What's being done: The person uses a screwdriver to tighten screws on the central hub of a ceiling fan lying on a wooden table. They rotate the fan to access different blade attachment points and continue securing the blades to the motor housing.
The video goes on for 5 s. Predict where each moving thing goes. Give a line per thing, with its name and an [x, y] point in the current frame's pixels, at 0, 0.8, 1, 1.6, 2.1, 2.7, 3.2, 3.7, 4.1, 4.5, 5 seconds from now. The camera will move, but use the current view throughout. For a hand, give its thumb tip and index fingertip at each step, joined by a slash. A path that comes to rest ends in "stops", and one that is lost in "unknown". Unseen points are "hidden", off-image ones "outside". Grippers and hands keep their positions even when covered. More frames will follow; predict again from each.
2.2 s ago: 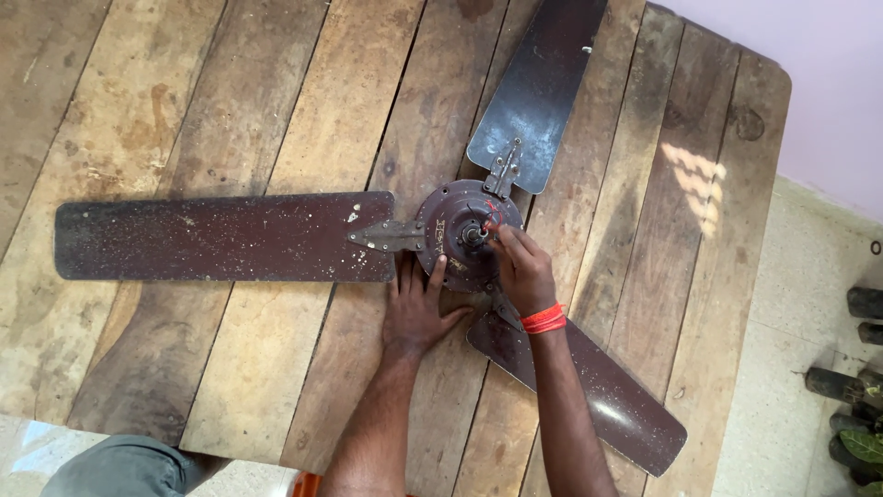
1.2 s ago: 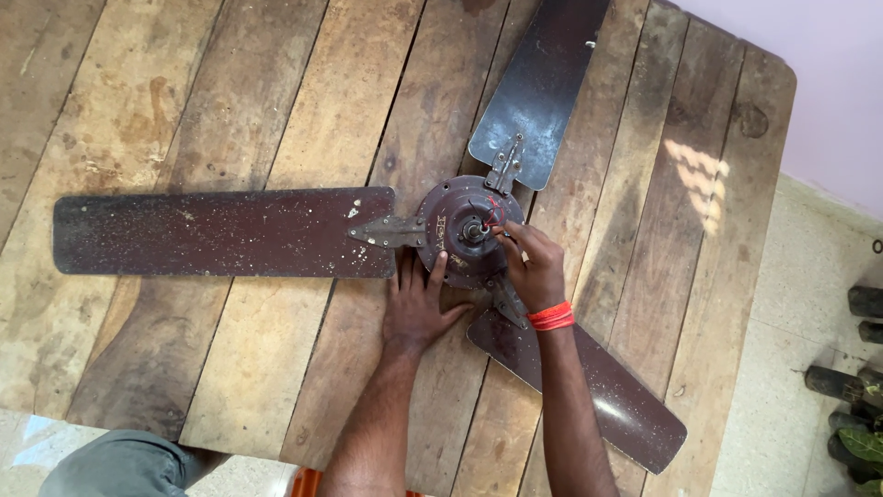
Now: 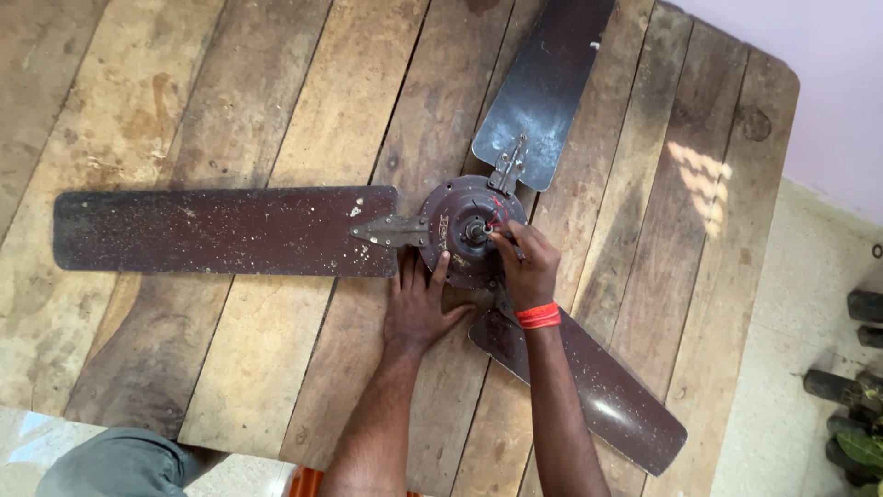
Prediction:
small screwdriver: [515, 248] [509, 244] [517, 247] [512, 244] [514, 254] [524, 245] [519, 233] [517, 230] [520, 229] [516, 227] [510, 243]
right hand: [494, 235]/[505, 222] [498, 235]/[515, 222] [505, 231]/[512, 207] [498, 236]/[502, 223] [505, 246]/[510, 240] [511, 241]/[518, 232] [507, 232]/[510, 222] [507, 230]/[507, 219] [510, 231]/[507, 220] [505, 233]/[504, 224] [501, 236]/[511, 230]

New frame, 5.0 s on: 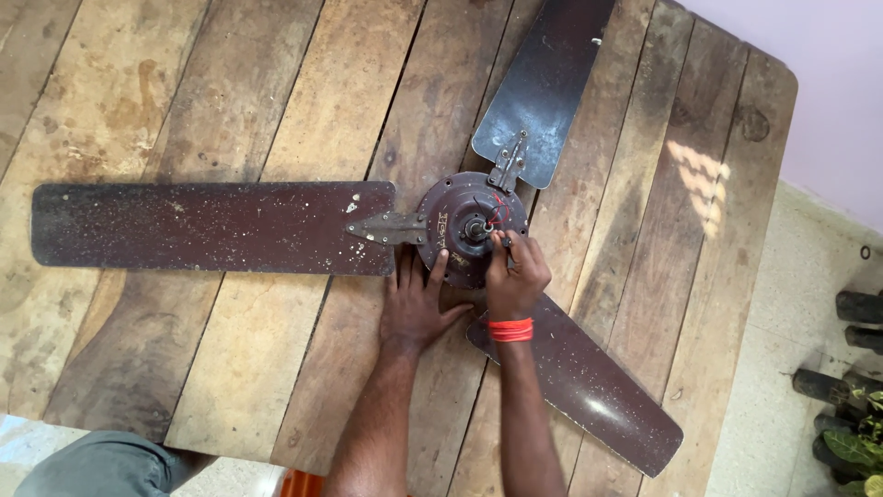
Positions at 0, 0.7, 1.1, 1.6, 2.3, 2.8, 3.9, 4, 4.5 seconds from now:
small screwdriver: [506, 242] [560, 269] [541, 272] [533, 268] [527, 255] [516, 255] [519, 261] hidden hidden
left hand: [472, 312]/[443, 247] [471, 309]/[439, 246] [473, 308]/[442, 245] [476, 310]/[444, 245] [468, 338]/[451, 286] [462, 339]/[478, 274] [467, 329]/[474, 273] stops
right hand: [498, 234]/[508, 228] [553, 267]/[574, 260] [535, 274]/[553, 260] [527, 268]/[536, 258] [531, 271]/[528, 264] [519, 270]/[524, 264] [531, 274]/[532, 272] [532, 278]/[531, 276] [524, 275]/[528, 278]

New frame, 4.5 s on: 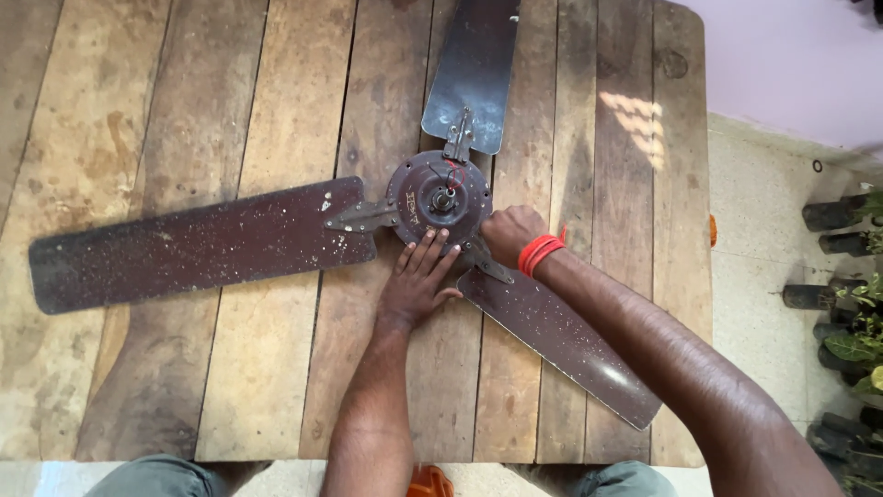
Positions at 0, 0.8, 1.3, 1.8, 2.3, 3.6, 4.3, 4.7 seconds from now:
small screwdriver: hidden hidden [483, 234] [473, 245] hidden [475, 251] [456, 246] [457, 244]
right hand: [499, 238]/[504, 241] [493, 236]/[498, 230] [482, 234]/[491, 243] [483, 255]/[483, 250] [484, 256]/[493, 260] [480, 253]/[480, 254] [478, 254]/[469, 246] [478, 248]/[467, 242]

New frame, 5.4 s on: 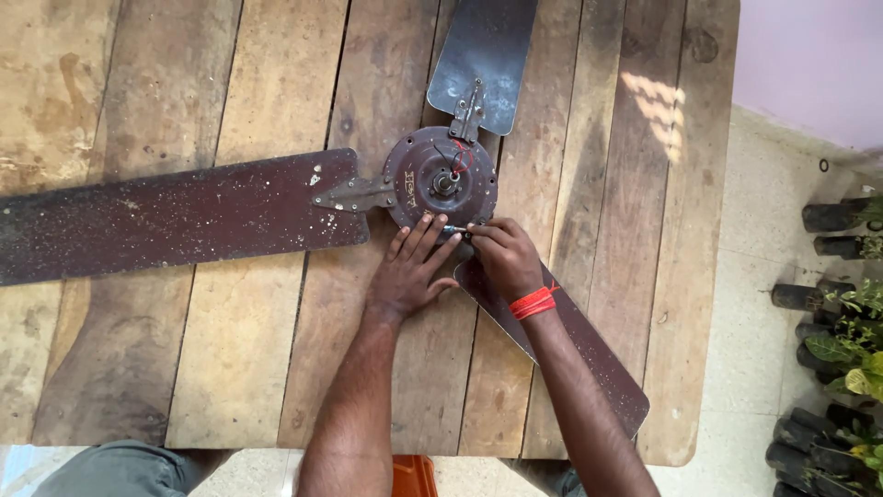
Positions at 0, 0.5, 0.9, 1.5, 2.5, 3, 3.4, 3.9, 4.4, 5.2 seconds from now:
small screwdriver: [458, 229] [491, 231] [517, 235] [482, 222] [472, 226] [471, 226] [478, 226] [479, 231] [483, 214] [470, 224]
right hand: [479, 244]/[473, 235] [495, 243]/[498, 224] [504, 234]/[512, 226] [474, 227]/[489, 207] [475, 227]/[482, 213] [477, 228]/[477, 218] [476, 223]/[483, 217] [480, 227]/[481, 213] [475, 225]/[481, 212] [467, 224]/[475, 218]

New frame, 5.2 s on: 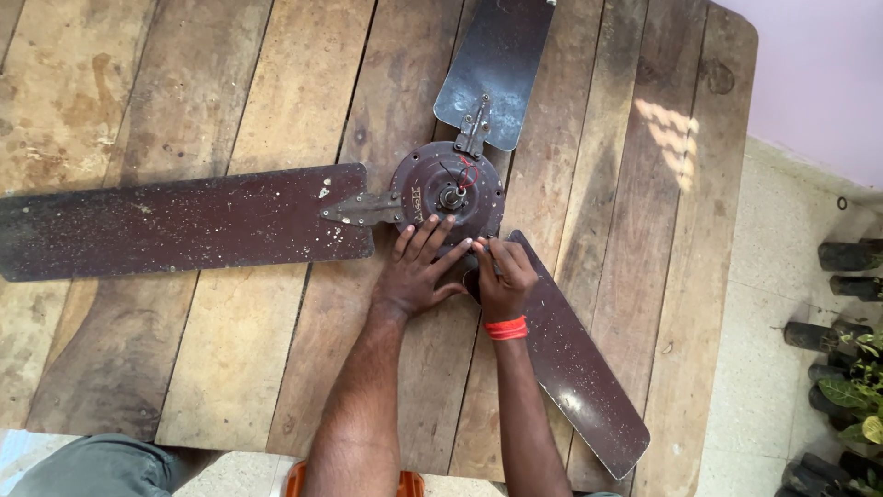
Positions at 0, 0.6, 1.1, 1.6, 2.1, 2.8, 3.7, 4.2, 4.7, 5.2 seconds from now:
small screwdriver: [481, 244] [486, 248] [521, 235] [506, 234] [505, 235] [506, 237] [502, 234] [501, 236] [502, 247] [489, 259]
right hand: [479, 244]/[488, 238] [489, 253]/[490, 244] [519, 235]/[522, 231] [508, 234]/[509, 227] [508, 235]/[506, 227] [514, 240]/[508, 225] [511, 235]/[506, 214] [502, 237]/[502, 213] [496, 233]/[503, 233] [487, 251]/[482, 247]

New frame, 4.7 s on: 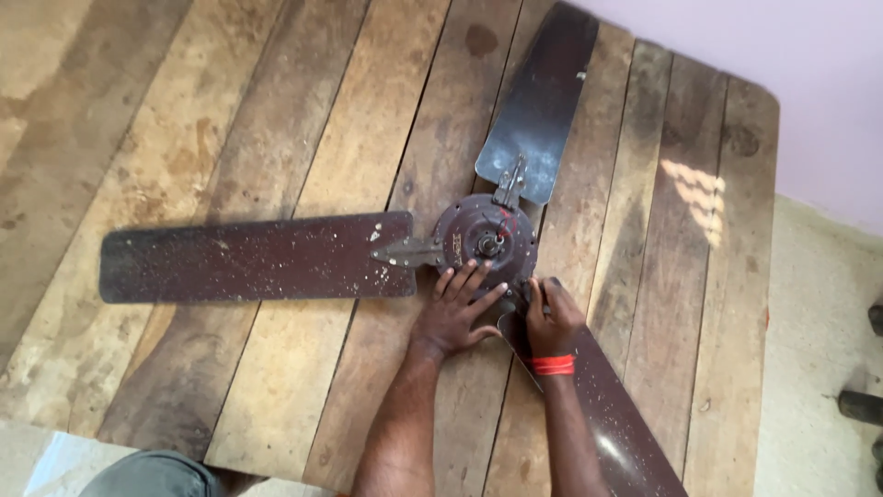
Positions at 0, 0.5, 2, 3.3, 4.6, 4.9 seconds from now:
small screwdriver: [539, 293] [527, 305] [419, 252] [432, 242] [442, 236] [432, 235]
left hand: [499, 335]/[503, 287] [492, 329]/[496, 281] [427, 253]/[429, 234] [436, 239]/[443, 224] [438, 235]/[450, 222] [431, 233]/[444, 221]
right hand: [534, 279]/[541, 280] [525, 298]/[520, 294] [422, 300]/[430, 284] [419, 301]/[426, 290] stops

